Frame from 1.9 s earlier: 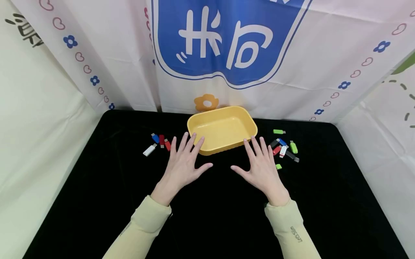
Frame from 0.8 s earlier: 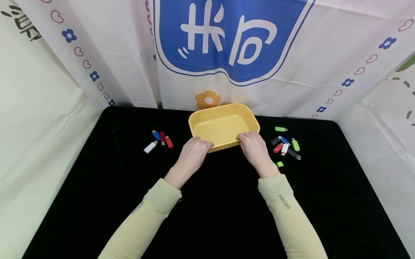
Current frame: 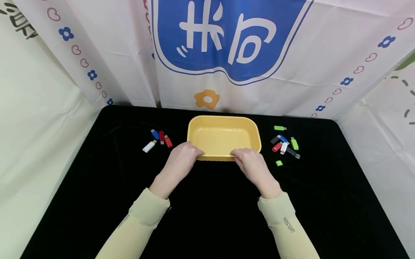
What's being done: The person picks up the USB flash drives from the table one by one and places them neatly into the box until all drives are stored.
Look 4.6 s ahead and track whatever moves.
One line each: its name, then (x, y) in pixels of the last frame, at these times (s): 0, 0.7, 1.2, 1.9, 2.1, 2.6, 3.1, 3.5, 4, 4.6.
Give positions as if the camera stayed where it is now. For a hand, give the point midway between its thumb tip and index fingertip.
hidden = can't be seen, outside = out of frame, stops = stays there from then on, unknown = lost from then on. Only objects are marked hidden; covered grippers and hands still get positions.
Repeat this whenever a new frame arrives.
yellow plastic box: (224, 137) (221, 144) stops
left hand: (194, 155) (190, 162) (188, 163) (188, 164) (191, 165) (181, 147) (149, 136) (144, 141) (144, 145) (145, 147)
right hand: (225, 157) (229, 167) (230, 168) stops

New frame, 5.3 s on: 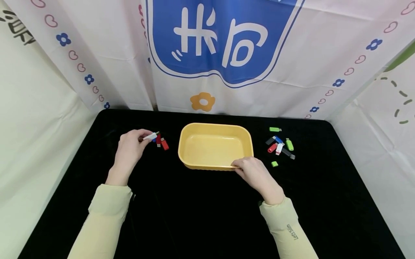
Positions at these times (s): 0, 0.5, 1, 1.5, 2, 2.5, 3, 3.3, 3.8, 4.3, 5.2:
white USB flash drive: (150, 137) (167, 134) (181, 136) (188, 139) (191, 142) (193, 145) (192, 146) hidden hidden hidden hidden
left hand: (146, 136) (161, 132) (176, 135) (182, 139) (184, 140) (186, 139) (186, 141) (186, 141) (189, 138) stops

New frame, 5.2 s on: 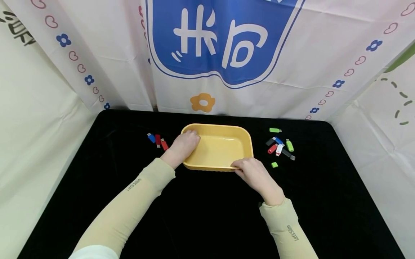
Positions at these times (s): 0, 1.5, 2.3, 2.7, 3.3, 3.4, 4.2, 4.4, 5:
dark red USB flash drive: (158, 140) (158, 140) (158, 140) (158, 140) (159, 139) (159, 139) (159, 138) (159, 137) (161, 127)
left hand: (189, 139) (194, 139) (165, 125) (155, 129) (153, 135) (153, 136) (155, 136) (155, 135) (156, 125)

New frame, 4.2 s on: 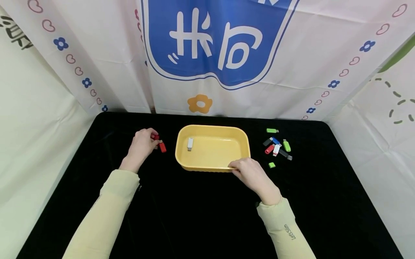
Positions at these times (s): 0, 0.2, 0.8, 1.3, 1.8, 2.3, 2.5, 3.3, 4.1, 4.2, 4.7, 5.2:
dark red USB flash drive: (156, 140) (156, 139) (158, 129) (163, 125) (171, 125) (181, 126) (185, 128) (195, 135) (198, 139) (198, 139) (197, 142) (197, 143)
left hand: (152, 138) (152, 137) (154, 126) (161, 122) (168, 123) (179, 125) (183, 126) (192, 133) (195, 138) (195, 138) (195, 140) (194, 142)

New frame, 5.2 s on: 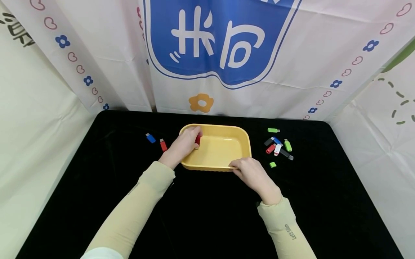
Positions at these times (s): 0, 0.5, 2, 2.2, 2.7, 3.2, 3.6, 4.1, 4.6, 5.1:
left hand: (195, 141) (194, 140) (191, 140) (191, 140) (191, 141) (191, 140) (194, 138) (186, 128) (168, 127) (161, 139)

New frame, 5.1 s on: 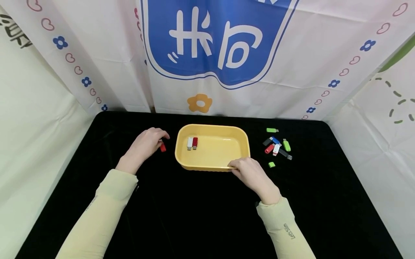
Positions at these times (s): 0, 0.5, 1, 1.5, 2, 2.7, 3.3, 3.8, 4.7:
bright red USB flash drive: (163, 147) (164, 149) (164, 149) (164, 149) (164, 148) (163, 148) (164, 141) (165, 134) (180, 128)
left hand: (160, 140) (162, 145) (161, 149) (161, 151) (161, 150) (159, 151) (161, 143) (164, 135) (180, 131)

